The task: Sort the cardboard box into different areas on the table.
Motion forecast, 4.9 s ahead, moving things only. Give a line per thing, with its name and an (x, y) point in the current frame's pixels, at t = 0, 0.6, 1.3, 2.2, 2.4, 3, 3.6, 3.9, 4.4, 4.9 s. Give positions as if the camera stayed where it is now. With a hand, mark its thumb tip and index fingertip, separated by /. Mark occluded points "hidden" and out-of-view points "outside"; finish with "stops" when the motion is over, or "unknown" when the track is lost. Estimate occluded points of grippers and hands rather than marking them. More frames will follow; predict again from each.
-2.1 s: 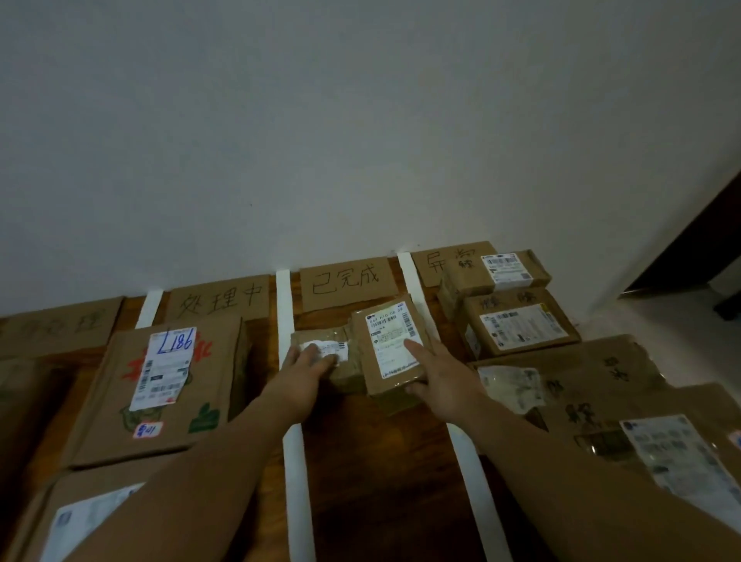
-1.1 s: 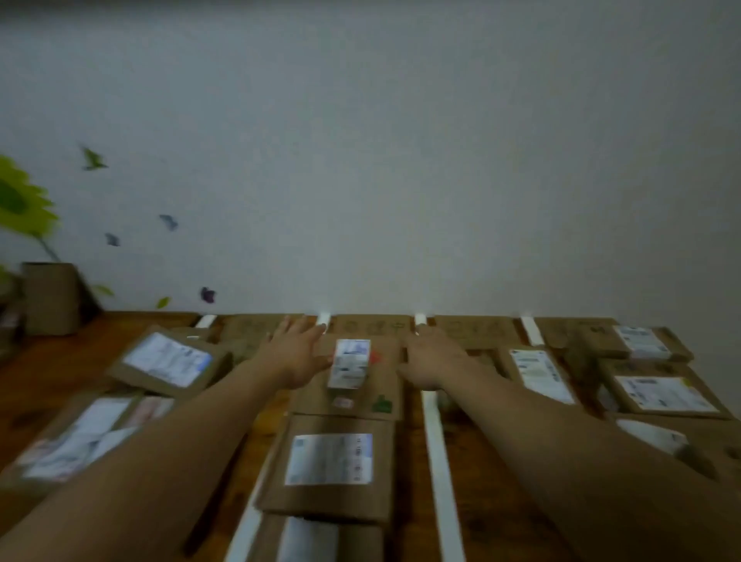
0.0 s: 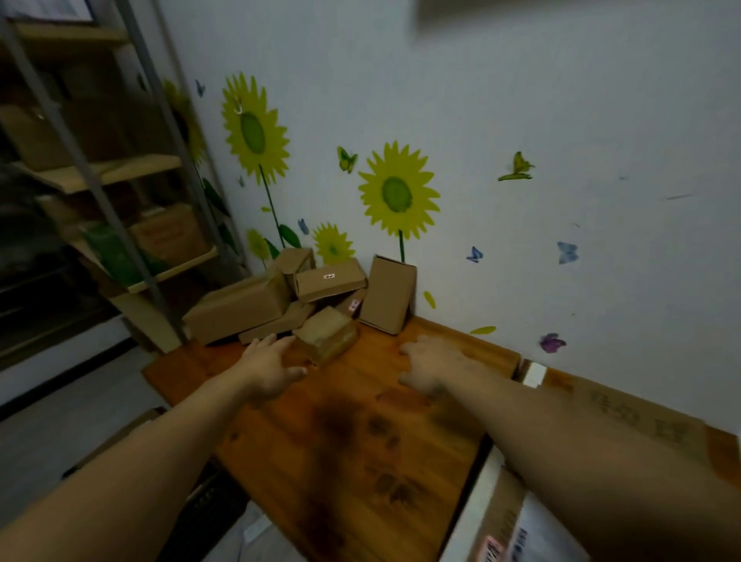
large cardboard box with red-cornered label and sticker: (236, 308) (213, 296) (233, 303) (209, 281) (227, 294) (373, 385) (737, 476) outside hidden hidden
left hand: (306, 364)/(291, 330) (202, 300)/(199, 283) (200, 300)/(196, 306) (154, 252)/(177, 265) (182, 255)/(185, 273) (303, 332)/(306, 330) (547, 347)/(566, 347) outside unknown
right hand: (395, 371)/(399, 345) (262, 310)/(281, 300) (244, 287)/(267, 289) (237, 257)/(261, 282) (248, 261)/(292, 297) (441, 498)/(487, 492) outside unknown

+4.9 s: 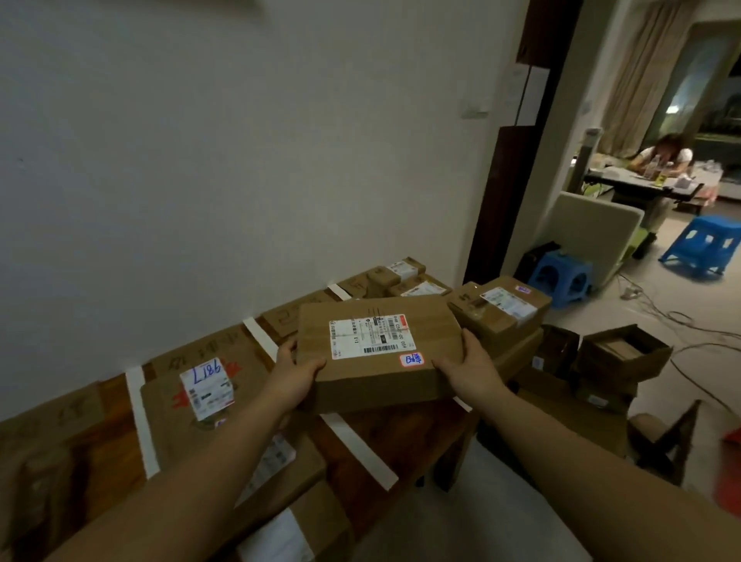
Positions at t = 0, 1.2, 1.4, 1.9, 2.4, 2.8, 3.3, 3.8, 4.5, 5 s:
large cardboard box with red-cornered label and sticker: (380, 350) (390, 374) (384, 375) (375, 374) (374, 370) (377, 369) (379, 361) stops
left hand: (326, 352)/(299, 337) (370, 400)/(341, 390) (366, 401)/(334, 390) (373, 397)/(335, 377) (375, 393)/(343, 376) (369, 393)/(339, 376) (185, 454)/(112, 433) unknown
right hand: (428, 347)/(457, 326) (433, 355)/(428, 339) (426, 362)/(421, 343) (415, 362)/(411, 341) (415, 363)/(412, 343) (417, 367)/(410, 342) (272, 382)/(267, 366) outside unknown

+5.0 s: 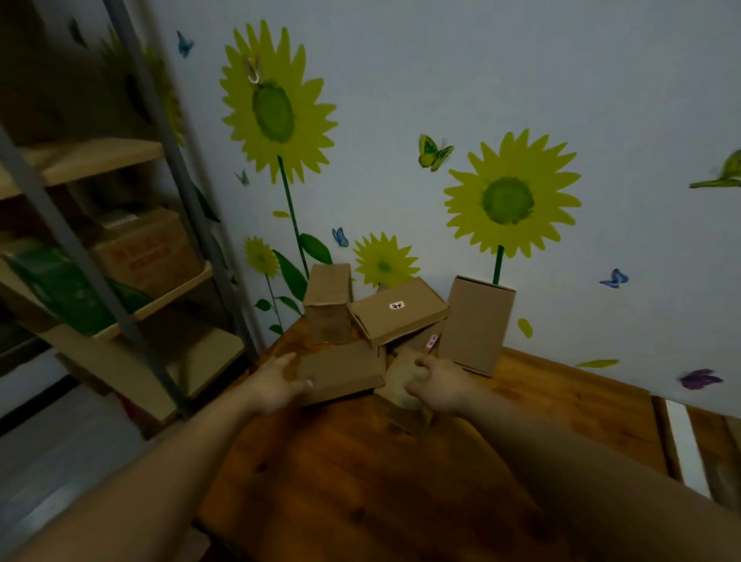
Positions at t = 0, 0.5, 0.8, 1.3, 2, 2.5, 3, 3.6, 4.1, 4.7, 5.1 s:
flat cardboard box with small sticker and shipping label: (397, 309) (397, 307) (396, 311) (392, 308) (443, 349) outside hidden hidden hidden hidden hidden
left hand: (316, 381)/(293, 352) (373, 314)/(367, 308) (369, 321)/(356, 313) (346, 296)/(349, 294) (367, 358)/(365, 315) outside/(724, 511) unknown
right hand: (404, 380)/(415, 356) (407, 318)/(420, 309) (414, 315)/(429, 303) (437, 297)/(445, 285) (529, 403)/(549, 382) unknown

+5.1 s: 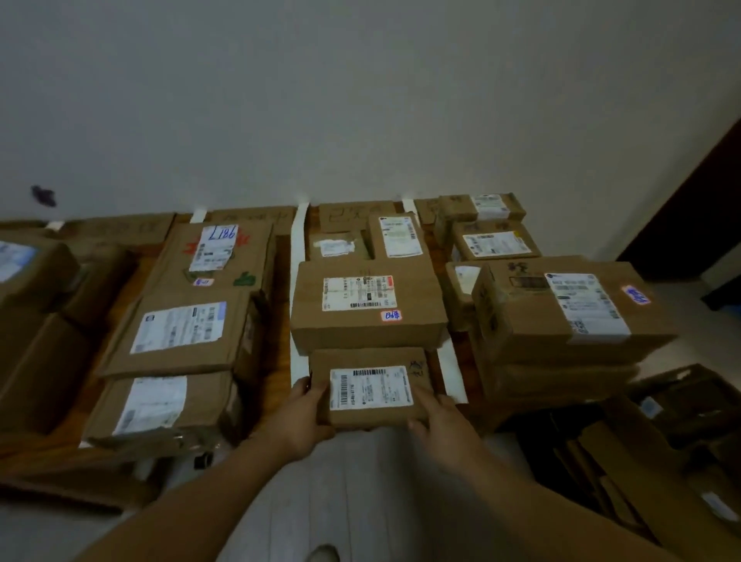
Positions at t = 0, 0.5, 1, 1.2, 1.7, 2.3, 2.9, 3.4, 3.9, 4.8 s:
flat cardboard box with small sticker and shipping label: (369, 387) (368, 383) (384, 380) stops
left hand: (339, 429)/(331, 368) (329, 405)/(308, 354) outside outside outside outside outside outside outside outside
right hand: (409, 417)/(410, 378) (395, 396)/(398, 361) (74, 306)/(112, 273) outside outside outside outside outside outside outside

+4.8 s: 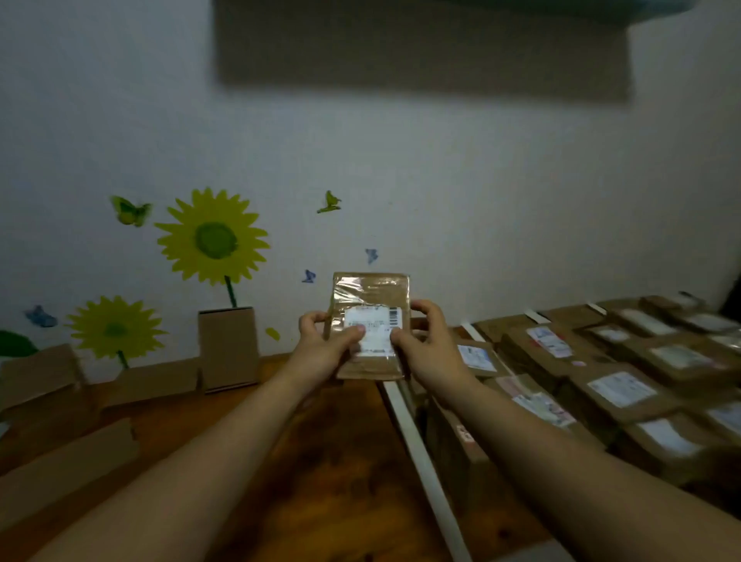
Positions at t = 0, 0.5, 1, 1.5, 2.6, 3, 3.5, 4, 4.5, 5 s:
small tape-wrapped cardboard box: (369, 326) (574, 339) outside outside outside outside hidden hidden hidden hidden
left hand: (361, 333)/(334, 313) (552, 344)/(530, 325) outside/(740, 344) outside outside/(721, 384) (737, 357)/(694, 339) (587, 408)/(531, 384) (373, 395)/(321, 379) (241, 337)/(207, 327) (202, 315)/(185, 318)
right hand: (394, 327)/(405, 299) (589, 343)/(606, 316) outside outside outside outside/(721, 352) (618, 371)/(580, 353) (410, 360)/(391, 337) (298, 326)/(299, 312) (237, 317)/(253, 313)

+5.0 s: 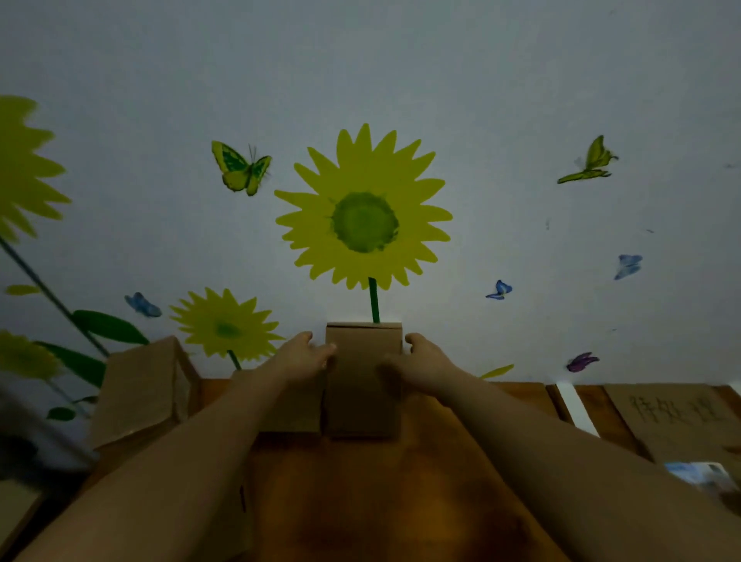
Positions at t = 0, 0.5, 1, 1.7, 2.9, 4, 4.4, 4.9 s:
flat cardboard box with shipping label and handwriting: (364, 379) (374, 422) (454, 415) (658, 518) hidden outside outside outside
left hand: (335, 342)/(308, 334) (342, 355)/(350, 369) (423, 464)/(410, 440) outside/(515, 529) unknown
right hand: (388, 357)/(406, 342) (404, 359)/(414, 356) (504, 471)/(515, 412) outside unknown

